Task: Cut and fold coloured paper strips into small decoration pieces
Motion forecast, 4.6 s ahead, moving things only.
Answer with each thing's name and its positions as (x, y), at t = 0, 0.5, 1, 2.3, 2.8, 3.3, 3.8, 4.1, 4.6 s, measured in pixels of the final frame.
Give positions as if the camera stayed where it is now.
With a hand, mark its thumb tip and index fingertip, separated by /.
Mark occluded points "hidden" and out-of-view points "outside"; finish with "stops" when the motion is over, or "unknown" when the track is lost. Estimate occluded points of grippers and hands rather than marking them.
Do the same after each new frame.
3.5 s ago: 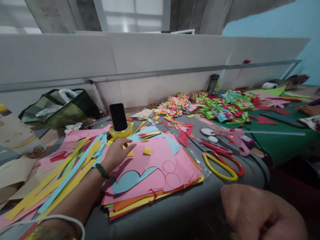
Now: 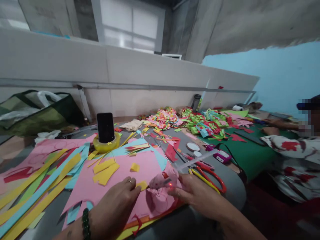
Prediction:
pink hot glue gun: (163, 181) (219, 149) (215, 154) stops
small yellow paper strip: (142, 186) (135, 170) (135, 171) (136, 173) (131, 179) (137, 176) (138, 177) (138, 181) (137, 182)
left hand: (130, 197)/(139, 198) (135, 180)/(130, 185) (135, 178)/(127, 182) (135, 179)/(134, 173) (132, 173)/(130, 180) (136, 178)/(139, 181) (137, 180)/(142, 182) stops
right hand: (169, 187)/(169, 189) (212, 154)/(212, 157) (210, 157)/(216, 164) (139, 170)/(136, 185) (138, 187)/(133, 184) (138, 176)/(143, 180) (139, 176)/(144, 179) (139, 179)/(142, 167) (137, 178)/(141, 167)

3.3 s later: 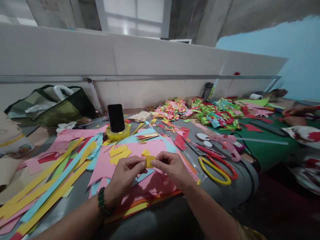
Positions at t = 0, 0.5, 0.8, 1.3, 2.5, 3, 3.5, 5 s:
pink hot glue gun: (227, 143) (227, 143) (227, 143) (227, 143) (227, 143) (227, 143) (227, 143) (218, 144)
small yellow paper strip: (150, 161) (150, 162) (151, 166) (150, 166) (130, 151) (146, 154) stops
left hand: (150, 162)/(152, 165) (150, 164)/(155, 166) (152, 166)/(154, 169) (152, 165)/(153, 168) (131, 150)/(129, 153) (149, 147)/(147, 147) (124, 161)/(115, 162) (143, 175)/(147, 174)
right hand: (151, 160)/(156, 165) (152, 161)/(156, 164) (152, 163)/(154, 154) (150, 162)/(154, 153) unknown

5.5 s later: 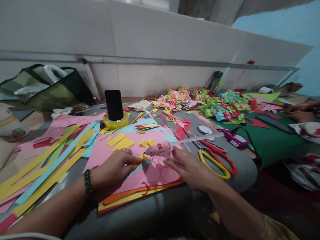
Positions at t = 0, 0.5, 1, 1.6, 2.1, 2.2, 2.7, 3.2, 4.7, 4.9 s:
pink hot glue gun: (161, 150) (164, 156) (213, 138) (233, 137) (237, 137) (234, 137) stops
small yellow paper strip: (142, 157) (143, 157) (141, 156) (129, 141) (131, 145) (131, 146) (136, 148) (139, 154) (141, 154) (143, 161)
left hand: (140, 165)/(147, 165) (139, 165)/(144, 168) (139, 159)/(140, 164) (133, 144)/(129, 149) (133, 148)/(132, 149) (133, 147)/(131, 150) (136, 148)/(133, 158) (138, 153)/(139, 162) (143, 158)/(146, 165) (144, 160)/(146, 166)
right hand: (165, 160)/(166, 159) (169, 165)/(173, 167) (204, 149)/(199, 141) (227, 142)/(232, 145) (228, 142)/(236, 147) (226, 142)/(232, 145) (212, 152)/(209, 149) (142, 160)/(144, 161) (143, 155)/(147, 153) (144, 156)/(147, 152)

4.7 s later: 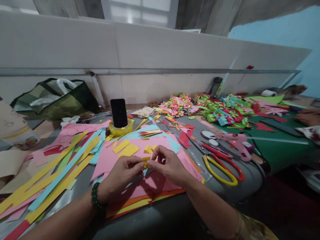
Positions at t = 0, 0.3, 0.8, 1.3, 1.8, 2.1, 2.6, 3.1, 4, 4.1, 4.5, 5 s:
pink hot glue gun: (237, 141) (237, 141) (237, 141) (237, 141) (237, 141) (237, 141) (237, 141) (239, 142) (200, 157) (193, 158) (171, 159) (181, 161)
small yellow paper strip: (146, 161) (148, 168) (140, 160) (133, 150) (148, 150) stops
small yellow paper strip: hidden hidden hidden hidden hidden hidden (125, 149) (127, 147) (150, 168) stops
left hand: (148, 165)/(151, 171) (149, 166)/(151, 172) (140, 159)/(139, 161) (134, 152)/(132, 151) (145, 142)/(140, 145) (130, 155)/(124, 154) (126, 154)/(123, 153) (127, 151)/(121, 159) (142, 174)/(146, 176) stops
right hand: (148, 161)/(152, 160) (149, 163)/(152, 159) (150, 177)/(149, 185) unknown

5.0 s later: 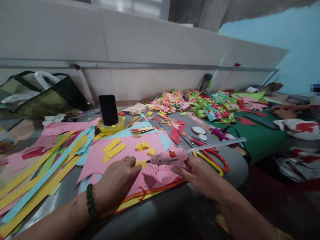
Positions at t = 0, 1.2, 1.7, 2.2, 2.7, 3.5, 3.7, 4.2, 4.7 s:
pink hot glue gun: (170, 157) (227, 141) stops
small yellow paper strip: (142, 165) (136, 159) (141, 164) (140, 164) (143, 162) (144, 167) (143, 167) (125, 155) (130, 150)
left hand: (134, 172)/(138, 174) (140, 161)/(140, 161) (145, 167)/(143, 159) (142, 161)/(138, 171) (144, 164)/(145, 174) (142, 170)/(146, 178) (143, 171)/(145, 174) (125, 156)/(125, 156) (130, 149)/(129, 152)
right hand: (171, 167)/(173, 170) (231, 151)/(237, 154) (147, 176)/(138, 171) (145, 174)/(142, 173) (145, 162)/(149, 165) (145, 166)/(148, 157) (145, 166)/(148, 158) (162, 194)/(166, 197) (247, 149)/(232, 152)

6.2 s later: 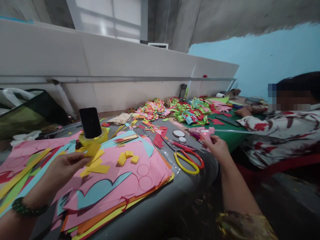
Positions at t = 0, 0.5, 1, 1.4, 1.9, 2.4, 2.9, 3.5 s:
pink hot glue gun: (204, 134) (209, 125) (167, 146) (133, 162) (134, 165) (192, 130) (199, 136) (199, 136)
small yellow paper strip: (92, 153) (86, 157) (110, 175) (112, 177) (113, 176) (106, 169) (106, 163) (109, 168)
left hand: (94, 160)/(92, 161) (82, 156)/(82, 158) (107, 170)/(106, 176) (106, 176)/(107, 177) (106, 176)/(108, 177) (107, 169)/(105, 173) (108, 166)/(103, 162) (112, 166)/(106, 168)

